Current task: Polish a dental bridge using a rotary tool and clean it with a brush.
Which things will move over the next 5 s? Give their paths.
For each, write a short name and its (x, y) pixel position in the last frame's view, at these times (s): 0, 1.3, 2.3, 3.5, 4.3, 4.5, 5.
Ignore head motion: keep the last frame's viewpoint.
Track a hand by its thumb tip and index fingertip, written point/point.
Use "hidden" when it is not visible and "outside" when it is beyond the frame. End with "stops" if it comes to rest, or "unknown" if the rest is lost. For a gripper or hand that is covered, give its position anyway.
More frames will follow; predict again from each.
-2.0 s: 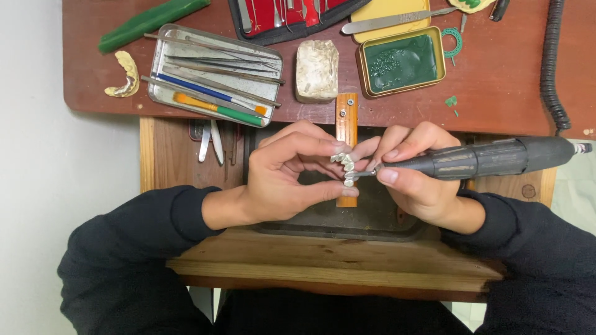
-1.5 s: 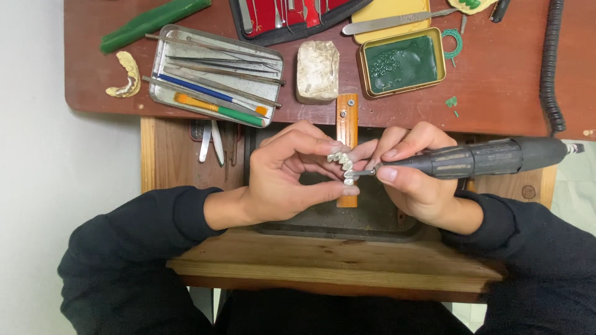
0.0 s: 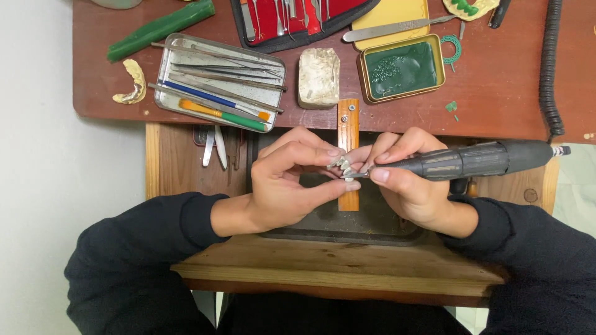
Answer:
dark gray rotary tool: (463, 162) (461, 157) (471, 161) (474, 158) stops
left hand: (348, 187)/(330, 162) (352, 190)/(340, 161) (350, 192)/(342, 156) (343, 192)/(338, 139) (343, 192)/(342, 139) (344, 193)/(341, 138) (344, 195)/(346, 136)
right hand: (377, 174)/(390, 161) (386, 172)/(397, 160) (384, 177)/(398, 164) (389, 168)/(402, 154) stops

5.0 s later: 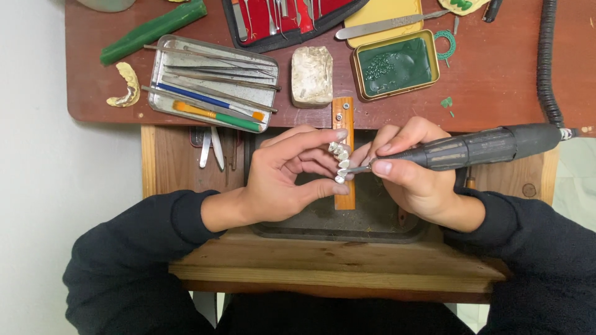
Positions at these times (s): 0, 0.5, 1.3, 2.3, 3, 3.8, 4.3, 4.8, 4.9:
left hand: (341, 193)/(341, 134) (341, 196)/(345, 136) (339, 195)/(347, 139) (341, 193)/(331, 149) (338, 189)/(320, 151) (341, 191)/(330, 148) (340, 192)/(336, 151) (339, 184)/(332, 124) (337, 187)/(328, 132)
right hand: (380, 168)/(394, 154) (379, 171)/(391, 157) (378, 170)/(390, 156) (379, 167)/(390, 155) (375, 168)/(389, 155) (379, 166)/(392, 154) (380, 165)/(393, 154) (395, 156)/(408, 143) (395, 158)/(409, 145)

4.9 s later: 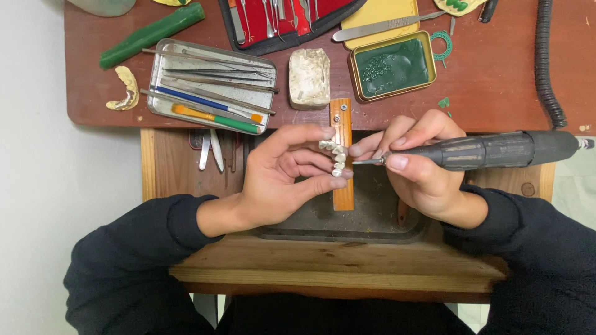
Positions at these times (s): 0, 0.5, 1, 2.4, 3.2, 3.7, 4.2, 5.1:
dark gray rotary tool: (475, 152) (471, 159) (469, 159) (469, 163) (468, 163) (467, 163) (466, 165) (478, 161)
left hand: (335, 188)/(326, 133) (331, 187)/(329, 128) (332, 186)/(325, 138) (335, 193)/(324, 145) (334, 191)/(322, 145) (334, 191)/(332, 138) (333, 189)/(335, 133) (335, 191)/(333, 138)
right hand: (394, 158)/(407, 145) (386, 166)/(400, 152) (379, 170)/(395, 154) stops

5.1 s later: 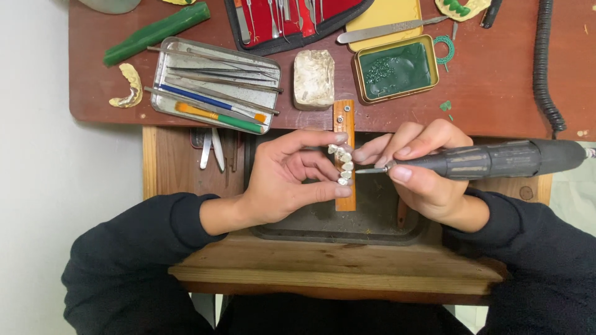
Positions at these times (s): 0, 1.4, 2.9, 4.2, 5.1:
dark gray rotary tool: (481, 162) (474, 161) (471, 147) (469, 155) (471, 149)
left hand: (337, 191)/(336, 138) (342, 200)/(335, 155) (335, 198)/(342, 145) (335, 194)/(320, 152) (337, 195)/(329, 147)

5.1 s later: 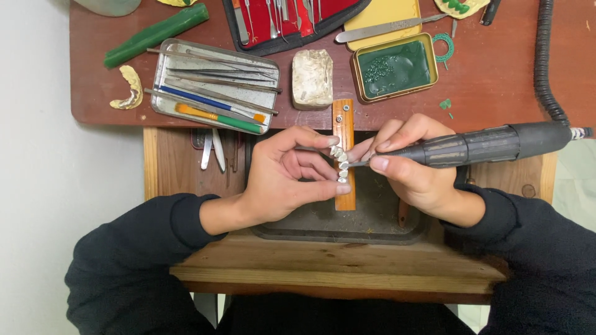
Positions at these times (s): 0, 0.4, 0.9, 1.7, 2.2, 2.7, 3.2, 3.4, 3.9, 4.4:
dark gray rotary tool: (468, 147) (467, 145) (464, 134) (467, 133) (465, 131) (470, 137) (472, 141) stops
left hand: (335, 193)/(327, 145) (335, 192)/(334, 143) (334, 195)/(342, 145) (333, 197)/(344, 148) (339, 195)/(342, 145) (338, 188)/(332, 140) (341, 188)/(332, 145) (339, 191)/(332, 146) (343, 194)/(336, 150) (341, 192)/(336, 151)

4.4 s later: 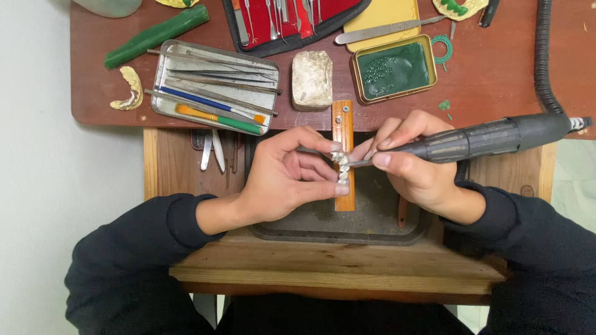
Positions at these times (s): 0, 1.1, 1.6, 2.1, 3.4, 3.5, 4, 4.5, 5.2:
silver dental bridge: (343, 165) (345, 161) (344, 159) (343, 157) (341, 152) (342, 153) (344, 159) (348, 168) (348, 169)
dark gray rotary tool: (468, 141) (465, 138) (464, 142) (464, 142) (461, 148) (463, 146) (469, 146) (481, 153) (472, 150)
left hand: (340, 191)/(335, 150) (334, 191)/(329, 144) (333, 189)/(325, 142) (332, 188)/(327, 140) (333, 183)/(328, 136) (333, 184)/(329, 137) (333, 189)/(329, 142) (337, 198)/(344, 148) (336, 199)/(341, 151)

